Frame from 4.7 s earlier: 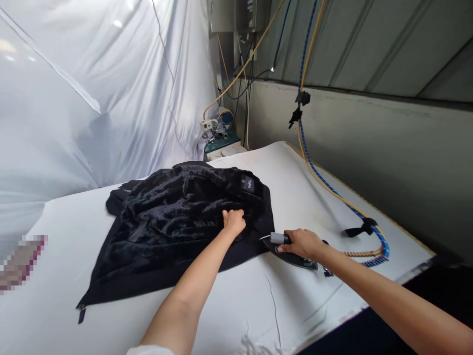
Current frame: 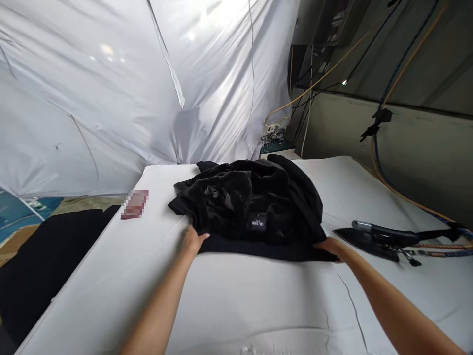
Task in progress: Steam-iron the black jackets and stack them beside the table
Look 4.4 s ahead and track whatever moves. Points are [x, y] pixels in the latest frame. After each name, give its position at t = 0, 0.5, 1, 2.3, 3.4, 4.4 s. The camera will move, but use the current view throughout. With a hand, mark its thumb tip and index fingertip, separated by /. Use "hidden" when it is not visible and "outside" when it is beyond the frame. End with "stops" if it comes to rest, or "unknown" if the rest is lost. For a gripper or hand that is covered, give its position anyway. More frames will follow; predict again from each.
black fleece-lined jacket: [251, 209] [260, 214] [265, 218] [275, 222] [276, 221] hidden
black steam iron with hose: [375, 242] [375, 242] [375, 242] [387, 261] [316, 264] [286, 255]
left hand: [207, 230]/[193, 221] [269, 260]/[268, 249] [308, 265]/[312, 255] [304, 255]/[305, 243] [246, 254]/[244, 243] unknown
right hand: [315, 233]/[321, 231] [332, 233]/[334, 234] [341, 250]/[331, 242] [371, 244]/[374, 244] [298, 258]/[302, 251] [268, 247]/[275, 238]

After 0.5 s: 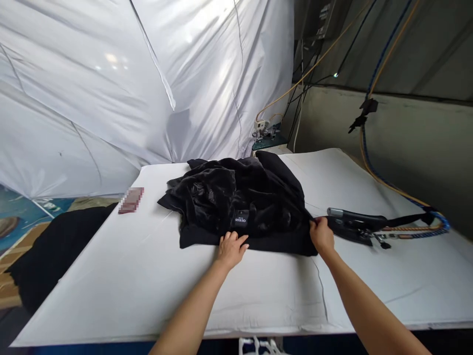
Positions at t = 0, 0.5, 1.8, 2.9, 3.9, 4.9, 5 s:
black fleece-lined jacket: [240, 204] [244, 207] [249, 210] [247, 208] hidden [234, 203] [233, 202]
black steam iron with hose: [353, 228] [353, 228] [351, 241] [288, 247] [261, 240] [237, 238] [233, 237]
left hand: [247, 246]/[248, 236] [284, 250]/[289, 240] [280, 240]/[282, 230] [228, 241]/[227, 232] unknown
right hand: [308, 219]/[312, 221] [317, 236]/[310, 229] [335, 226]/[341, 227] [270, 242]/[277, 236] [242, 232]/[253, 225] [219, 229]/[230, 224] [216, 229]/[227, 224]

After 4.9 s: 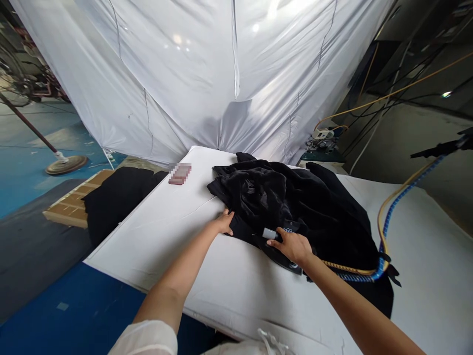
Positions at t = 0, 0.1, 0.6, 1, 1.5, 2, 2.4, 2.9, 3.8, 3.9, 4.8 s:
black fleece-lined jacket: [296, 217] [295, 216] [298, 218] [296, 218] [296, 218] [296, 218] [296, 218] [292, 220] [290, 217] [289, 218] [282, 214]
black steam iron with hose: [285, 253] [280, 250] [261, 242] [248, 235] [234, 226] [239, 236] [275, 253] [285, 264] [330, 281] [336, 286] [384, 318]
left hand: [231, 236]/[234, 212] [232, 236]/[233, 211] [227, 225]/[230, 212] [208, 208]/[216, 201] [194, 217]/[201, 210] [198, 223]/[204, 217] [215, 226]/[221, 221] [229, 221]/[224, 215] [225, 221]/[228, 220] [241, 227]/[248, 228] [287, 236]/[294, 233]
right hand: [268, 237]/[276, 235] [264, 235]/[273, 233] [245, 228]/[256, 225] [234, 221]/[244, 219] [222, 209]/[234, 211] [226, 218]/[238, 221] [257, 230]/[270, 234] [268, 244]/[279, 243] [311, 249]/[323, 256] [315, 258]/[326, 259] [358, 281]/[371, 288]

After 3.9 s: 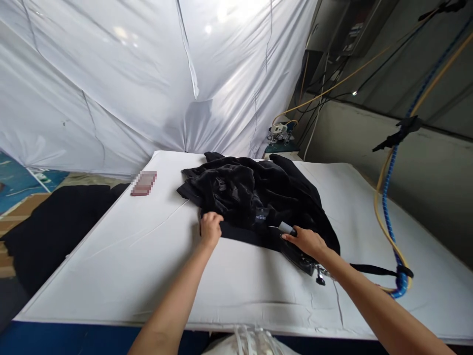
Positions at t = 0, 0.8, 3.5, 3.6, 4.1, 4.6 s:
black fleece-lined jacket: [259, 204] [253, 202] [249, 188] [250, 188] [246, 185] [259, 221]
black steam iron with hose: [300, 251] [333, 265] [349, 235] stops
left hand: [217, 223]/[224, 222] [260, 220]/[265, 217] [227, 191]/[225, 180] [229, 199]/[227, 191] [217, 210]/[225, 200] [248, 264]/[244, 246]
right hand: [283, 233]/[292, 232] [315, 242]/[325, 245] [303, 194]/[301, 189] [297, 194]/[294, 190] [278, 190]/[270, 187] unknown

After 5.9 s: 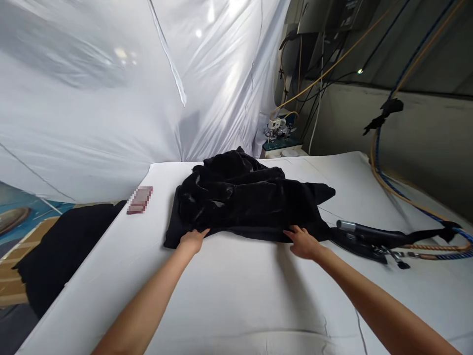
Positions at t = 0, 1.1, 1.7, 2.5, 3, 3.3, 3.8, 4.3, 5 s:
black fleece-lined jacket: [244, 200] [249, 205] [259, 206] [246, 203] [218, 201] [216, 200] [209, 200] stops
black steam iron with hose: [366, 242] [379, 240] [318, 229] [279, 232] [234, 233] [219, 233] [208, 230] [198, 231] [181, 223]
left hand: [200, 238]/[211, 231] [280, 241]/[281, 227] [232, 239]/[232, 233] [223, 241]/[218, 220] [168, 219]/[171, 212] [181, 210]/[183, 206] [180, 217]/[191, 211] [173, 206]/[178, 201] [152, 222]/[153, 213]
right hand: [293, 237]/[283, 228] [361, 219]/[372, 228] [304, 224]/[312, 221] [263, 229]/[273, 224] [221, 230]/[236, 225] [206, 230]/[223, 225] [198, 223]/[210, 217] [186, 223]/[199, 219] [170, 205]/[184, 207]

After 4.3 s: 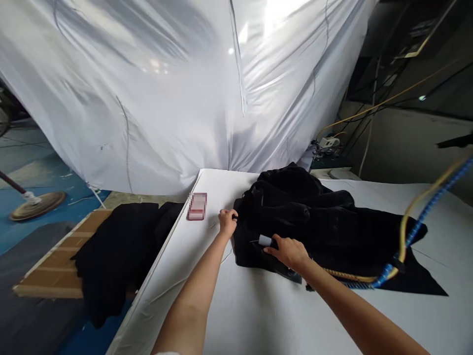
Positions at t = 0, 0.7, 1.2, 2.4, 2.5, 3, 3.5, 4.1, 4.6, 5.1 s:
black fleece-lined jacket: [310, 227] [309, 227] [309, 227] [321, 236] [320, 232] [318, 231] [321, 230] [328, 234] [330, 238] [322, 231]
black steam iron with hose: [281, 258] [256, 245] [256, 245] [282, 261] [288, 267] [274, 257] [265, 249] [340, 282] [435, 305] [383, 288]
left hand: [234, 221]/[240, 216] [217, 237]/[220, 227] [205, 250]/[206, 240] [227, 248]/[228, 244] [232, 247]/[230, 244] [227, 243]/[229, 237] [225, 240]/[228, 231] [272, 244]/[278, 239] [303, 265]/[310, 264] [291, 256]/[297, 245]
right hand: [266, 247]/[273, 243] [241, 222]/[251, 226] [237, 223]/[248, 225] [263, 244]/[271, 241] [268, 253]/[275, 248] [257, 241]/[266, 239] [248, 233]/[257, 232] [319, 261]/[327, 260] [398, 273]/[407, 277] [366, 279]/[363, 267]

